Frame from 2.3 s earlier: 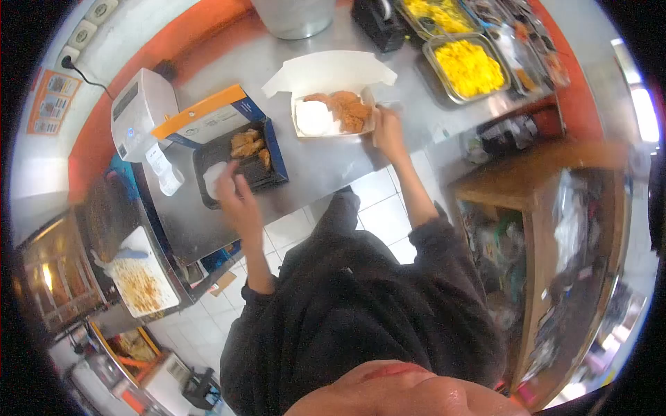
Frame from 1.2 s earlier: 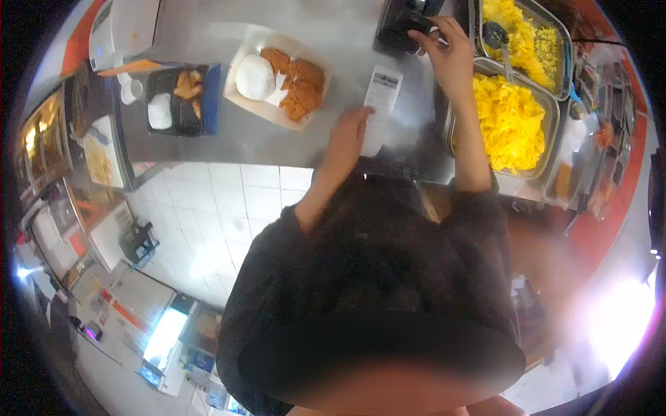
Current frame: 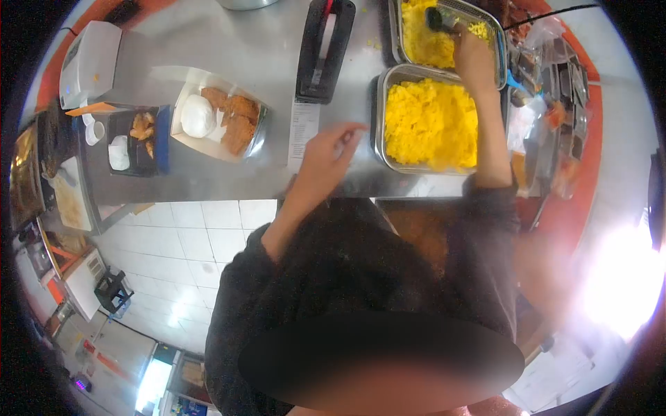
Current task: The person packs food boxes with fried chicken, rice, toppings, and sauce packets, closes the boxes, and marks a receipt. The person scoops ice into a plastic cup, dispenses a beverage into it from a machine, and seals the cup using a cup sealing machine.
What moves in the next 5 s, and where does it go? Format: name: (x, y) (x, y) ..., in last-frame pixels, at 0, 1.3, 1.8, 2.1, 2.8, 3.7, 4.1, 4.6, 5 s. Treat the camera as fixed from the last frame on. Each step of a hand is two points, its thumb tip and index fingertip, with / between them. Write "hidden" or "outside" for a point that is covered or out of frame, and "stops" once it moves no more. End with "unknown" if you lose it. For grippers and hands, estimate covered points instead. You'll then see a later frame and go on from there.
metal serving scoop: (438, 21) (439, 26) (457, 15) (247, 131) (262, 74) (421, 15) (416, 50) stops
portion of scrambled egg: hidden (434, 21) (451, 6) (251, 124) (248, 102) stops
left hand: (359, 137)/(361, 129) (403, 51)/(399, 52) (307, 169)/(312, 156) (205, 162)/(204, 153) (213, 157)/(211, 150) (404, 51)/(397, 51) stops
right hand: (450, 36)/(450, 31) (458, 40)/(452, 41) (478, 53)/(471, 64) (269, 159)/(261, 149) (256, 125)/(262, 101) (432, 35)/(434, 37) (429, 67)/(431, 69) (442, 57)/(441, 56) (440, 55)/(430, 57)

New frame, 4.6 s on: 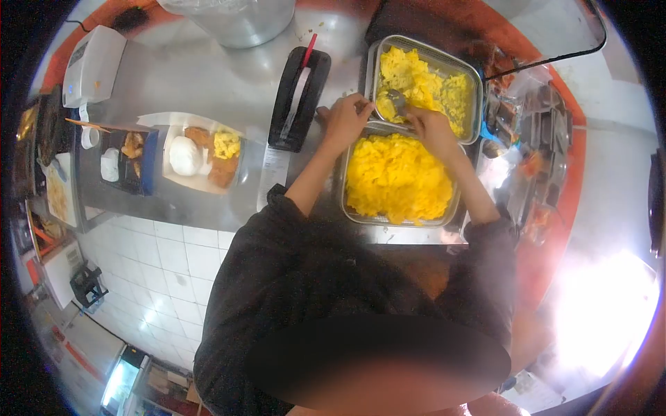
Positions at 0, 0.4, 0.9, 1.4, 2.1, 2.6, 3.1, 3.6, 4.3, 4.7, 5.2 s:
black meal tray box with orange and blue lid: (126, 160) (126, 160) (126, 160) (126, 160) (126, 160) (133, 155) (150, 155) stops
metal serving scoop: (392, 104) (393, 102) (444, 67) (181, 138) (164, 164) (153, 162) (150, 171) hidden hidden hidden (388, 99)
dark transparent food warmer lid: (499, 27) (499, 27) (499, 27) (499, 27) (499, 27) (499, 27) (499, 27) (499, 27) (499, 27) (499, 27) outside
portion of scrambled egg: hidden (388, 97) (443, 62) (166, 136) (151, 164) (141, 163) (148, 168) (156, 174) stops
left hand: (374, 107)/(366, 106) (375, 106)/(369, 103) (368, 130)/(366, 113) (147, 199)/(148, 191) (117, 152)/(112, 153) (98, 172)/(97, 173) (93, 182)/(94, 178) (105, 165)/(110, 156) (110, 201)/(107, 203) (85, 190)/(82, 188) (106, 155)/(112, 149)
right hand: (409, 115)/(409, 113) (409, 112)/(400, 113) (447, 97)/(442, 97) (168, 182)/(171, 172) (149, 190)/(152, 186) (141, 191)/(146, 182) (157, 191)/(138, 177) (350, 127)/(370, 109) outside outside outside

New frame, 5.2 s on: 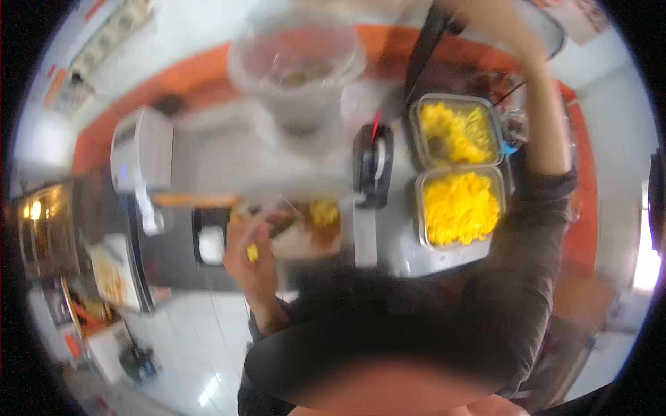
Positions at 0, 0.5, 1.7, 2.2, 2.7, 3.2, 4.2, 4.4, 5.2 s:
dark transparent food warmer lid: (481, 42) (486, 74) hidden hidden hidden (459, 177) stops
clear packet of green sauce: (273, 220) (217, 247) hidden (232, 243) (232, 243) (232, 243) (232, 243) (232, 243) hidden
left hand: (261, 226)/(267, 220) (213, 256)/(213, 250) unknown
right hand: (446, 14)/(442, 11) (541, 105)/(550, 79) unknown

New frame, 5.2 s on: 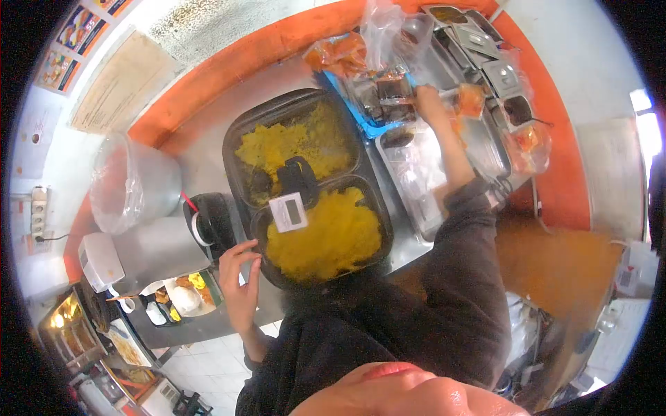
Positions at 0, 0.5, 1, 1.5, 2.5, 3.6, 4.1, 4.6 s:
small red and green sauce sachet: hidden (433, 83) (333, 222) hidden hidden hidden hidden (252, 259)
clear packet of dark brown sauce: (392, 88) (392, 88) (392, 88) (397, 86) (408, 88) (416, 86) (421, 63) (279, 262)
black-handled scissors: (497, 185) (497, 185) (497, 185) (488, 181) (437, 106) (432, 103) (478, 127) hidden
left hand: (257, 261)/(254, 258) (296, 245)/(294, 237) (354, 207)/(356, 186) (399, 95)/(398, 72) (414, 87)/(411, 77) (423, 87)/(417, 78) (428, 67)/(417, 60) (268, 276)/(271, 254)
right hand: (415, 98)/(418, 95) (437, 91)/(439, 91) (454, 188)/(451, 181) (498, 190)/(503, 177) (449, 126)/(453, 108) (442, 119)/(454, 111) (479, 140)/(480, 123) (517, 179)/(525, 164)

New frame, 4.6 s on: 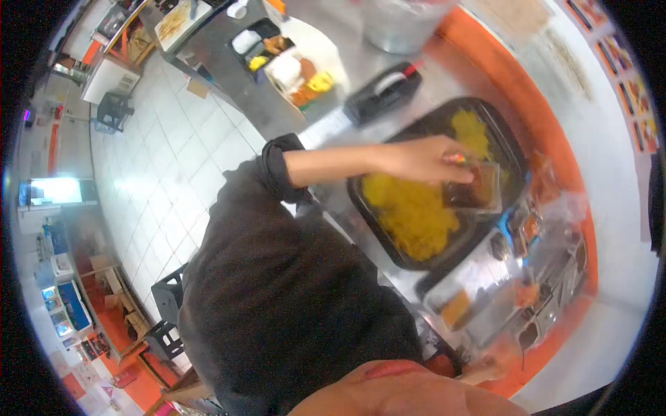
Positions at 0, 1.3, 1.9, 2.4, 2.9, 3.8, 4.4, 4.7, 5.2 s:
small red and green sauce sachet: (455, 158) (251, 48) (248, 50) (252, 44) stops
clear packet of dark brown sauce: (473, 187) (258, 47) (237, 66) (230, 69) (253, 34) hidden hidden hidden hidden
left hand: (476, 182)/(475, 179) (254, 45)/(255, 43) (253, 46)/(248, 45) (218, 49)/(223, 43) (187, 68)/(192, 63) (252, 87)/(263, 82) (265, 66)/(272, 61) (270, 63)/(277, 54) (296, 61)/(301, 57)
right hand: (504, 350)/(515, 351) (265, 61)/(272, 58) (242, 74)/(249, 71) (245, 78)/(250, 75) (265, 36)/(265, 30) (255, 132)/(255, 124) (306, 148)/(319, 134) (311, 152)/(323, 141) (417, 264)/(423, 249)

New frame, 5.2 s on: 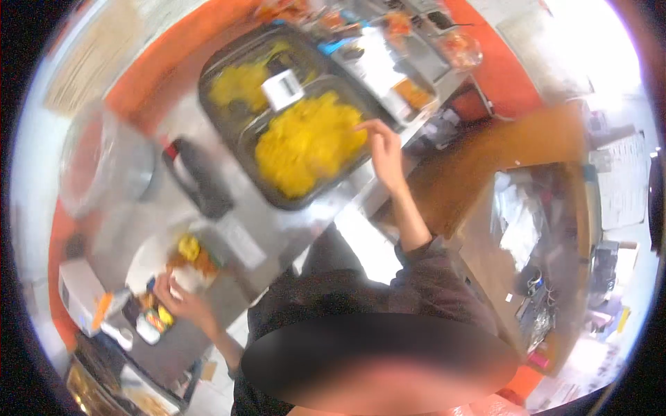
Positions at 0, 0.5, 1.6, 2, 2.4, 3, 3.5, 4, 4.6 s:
clear packet of orange-red sauce: hidden (461, 40) (328, 92) (184, 287) (190, 279) stops
red pen: (171, 151) (171, 151) (171, 151) (171, 151) (171, 151) (208, 219) (262, 247) (259, 249) (260, 252)
left hand: (170, 278)/(165, 273) (180, 165)/(182, 159) (174, 222)/(178, 216) (170, 325)/(170, 320) (197, 304)/(190, 297) (235, 296)/(229, 286) (251, 280)/(246, 265) stops
right hand: (375, 137)/(359, 132) (465, 51)/(466, 46) (340, 82)/(336, 77) (185, 284)/(185, 280) (166, 239)/(163, 233) (197, 219)/(205, 226) (239, 245)/(244, 242) stops

